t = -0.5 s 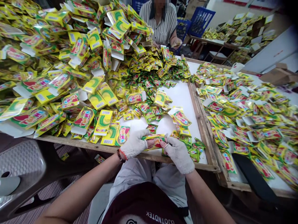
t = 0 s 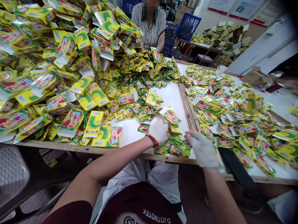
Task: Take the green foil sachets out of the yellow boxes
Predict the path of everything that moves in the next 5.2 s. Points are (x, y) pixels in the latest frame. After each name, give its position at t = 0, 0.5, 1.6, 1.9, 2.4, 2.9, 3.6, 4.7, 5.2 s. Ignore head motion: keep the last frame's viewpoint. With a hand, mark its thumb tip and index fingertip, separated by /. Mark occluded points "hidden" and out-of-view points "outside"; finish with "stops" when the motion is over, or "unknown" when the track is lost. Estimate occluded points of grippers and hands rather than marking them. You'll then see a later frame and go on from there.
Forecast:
yellow watermelon-print box: (115, 137) (115, 137) (127, 137) (130, 137) (138, 138) (143, 142) (226, 90) hidden hidden
yellow watermelon-print box: (94, 123) (94, 123) (94, 123) (94, 123) (94, 123) (94, 123) (94, 123) (94, 123) (106, 115)
bunch of green foil sachets: hidden (160, 135) (151, 138) (153, 132) (147, 135) hidden hidden hidden hidden
left hand: (168, 134)/(166, 128) (158, 135)/(158, 134) (128, 141)/(129, 130) (129, 143)/(128, 132) (134, 147)/(139, 133) (138, 149)/(145, 134) (122, 117)/(123, 114) (140, 133)/(137, 133) (110, 119)/(106, 107)
right hand: (190, 135)/(188, 133) (177, 137)/(177, 139) (153, 138)/(151, 134) (152, 130)/(153, 127) (148, 136)/(147, 131) (148, 144)/(147, 149) (195, 120)/(192, 115) (144, 132)/(144, 129) (144, 133)/(144, 130)

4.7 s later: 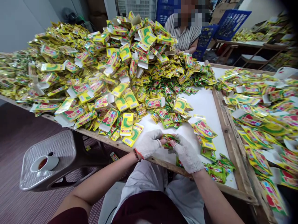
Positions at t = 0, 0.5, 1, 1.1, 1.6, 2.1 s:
yellow watermelon-print box: (127, 123) (138, 117) (162, 145) (163, 148) (167, 144) (169, 147)
yellow watermelon-print box: (133, 135) (133, 135) (135, 130) (138, 132) stops
bunch of green foil sachets: (169, 141) (169, 142) (174, 147) (175, 149) (181, 147) (180, 149)
left hand: (168, 140)/(163, 139) (141, 121)/(138, 110) (160, 151)/(167, 132) (159, 150)/(166, 138) (166, 150)/(164, 140) (162, 151)/(166, 142)
right hand: (170, 140)/(170, 136) (170, 140)/(170, 137) (175, 145)/(171, 142) (177, 145)/(172, 142) (182, 146)/(181, 142) (179, 146)/(177, 146)

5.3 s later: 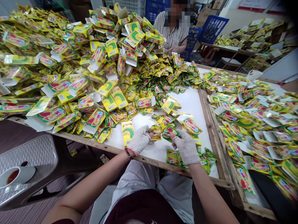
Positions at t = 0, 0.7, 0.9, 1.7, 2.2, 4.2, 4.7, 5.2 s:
yellow watermelon-print box: (128, 133) (131, 132) (141, 127) (150, 151) (147, 140) (208, 125) hidden hidden
bunch of green foil sachets: (169, 133) (166, 140) (170, 140) (173, 142) (170, 139) hidden hidden hidden
bunch of green foil sachets: hidden hidden hidden hidden hidden hidden (167, 128) (162, 135)
left hand: (153, 134)/(151, 135) (139, 137)/(129, 127) (137, 138)/(138, 120) (153, 163)/(148, 145) (148, 145)/(145, 135) (166, 128)/(166, 129) (157, 126)/(155, 124) (160, 131)/(154, 133)
right hand: (170, 134)/(172, 137) (166, 139)/(165, 136) (170, 139)/(169, 137) (174, 140)/(173, 138) (170, 137)/(170, 135) (217, 138)/(209, 134) (171, 133)/(170, 124) (164, 140)/(163, 135)

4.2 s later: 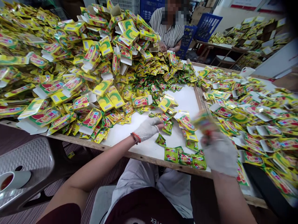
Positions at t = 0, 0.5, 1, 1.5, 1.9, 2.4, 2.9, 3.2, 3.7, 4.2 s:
yellow watermelon-print box: (142, 101) (142, 101) (142, 101) (142, 101) (140, 102) (143, 124) (150, 137) (152, 140) (154, 143) (156, 143)
bunch of green foil sachets: hidden (165, 126) (160, 133) (163, 130) (170, 136) (169, 135) (165, 137) (164, 139) hidden hidden
left hand: (163, 126)/(163, 127) (154, 124)/(153, 123) (157, 130)/(152, 132) (163, 130)/(157, 132) (144, 105)/(144, 96) (147, 130)/(141, 120) (149, 145)/(149, 134) (150, 147)/(152, 136) (154, 150)/(155, 139) (154, 149)/(157, 139)
right hand: (213, 134)/(205, 130) (169, 131)/(168, 122) (161, 138)/(161, 133) (164, 131)/(164, 126) (171, 133)/(171, 130) (171, 131)/(171, 128) (165, 133)/(166, 130) (164, 137)/(163, 133) (164, 141)/(161, 137) (167, 140)/(167, 142)

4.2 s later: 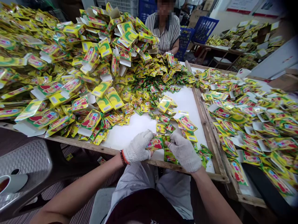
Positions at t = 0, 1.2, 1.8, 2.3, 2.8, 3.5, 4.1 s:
yellow watermelon-print box: (156, 144) (216, 119) hidden hidden hidden hidden hidden
yellow watermelon-print box: (115, 98) (115, 98) (115, 98) (115, 98) (115, 98) (114, 96) (148, 132)
bunch of green foil sachets: hidden hidden (169, 133) (167, 131) (160, 135) (162, 135) (165, 134)
left hand: (154, 150)/(157, 140) (161, 127)/(159, 127) (159, 125)/(159, 124) (163, 130)/(160, 134) (156, 133)/(152, 134) (122, 108)/(123, 96) (145, 131)/(142, 120)
right hand: (167, 141)/(166, 142) (208, 133)/(203, 129) (171, 131)/(171, 129) (172, 127)/(174, 133) (160, 134)/(160, 133) (164, 134)/(163, 134) (165, 131)/(163, 130)

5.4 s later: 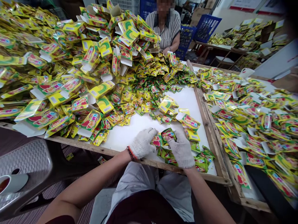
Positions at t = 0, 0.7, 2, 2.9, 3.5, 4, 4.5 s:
yellow watermelon-print box: (156, 141) (158, 142) (216, 115) hidden hidden hidden hidden
bunch of green foil sachets: hidden hidden hidden (165, 128) (179, 125) (168, 127) (165, 128)
left hand: (157, 146)/(158, 135) (153, 144)/(158, 132) (161, 123)/(160, 121) (162, 131)/(158, 126) (167, 139)/(166, 132) (165, 126)/(163, 125) (164, 126)/(164, 126)
right hand: (168, 136)/(169, 135) (166, 139)/(172, 146) (211, 131)/(210, 129) (170, 127)/(171, 124) (179, 123)/(181, 128) (169, 131)/(169, 128) (171, 127)/(171, 128)

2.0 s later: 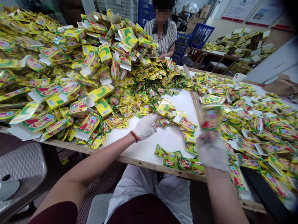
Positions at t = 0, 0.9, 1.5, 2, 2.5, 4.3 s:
bunch of green foil sachets: hidden (163, 130) (176, 127) (165, 129) (163, 131) (163, 136)
left hand: (159, 126)/(158, 123) (160, 133)/(156, 129) (165, 142)/(164, 134) (163, 128)/(161, 128) (162, 129)/(162, 128) (101, 108)/(104, 102)
right hand: (207, 133)/(206, 131) (168, 129)/(169, 127) (177, 126)/(179, 131) (166, 133)/(167, 130) (169, 129)/(168, 131) (159, 140)/(160, 137)

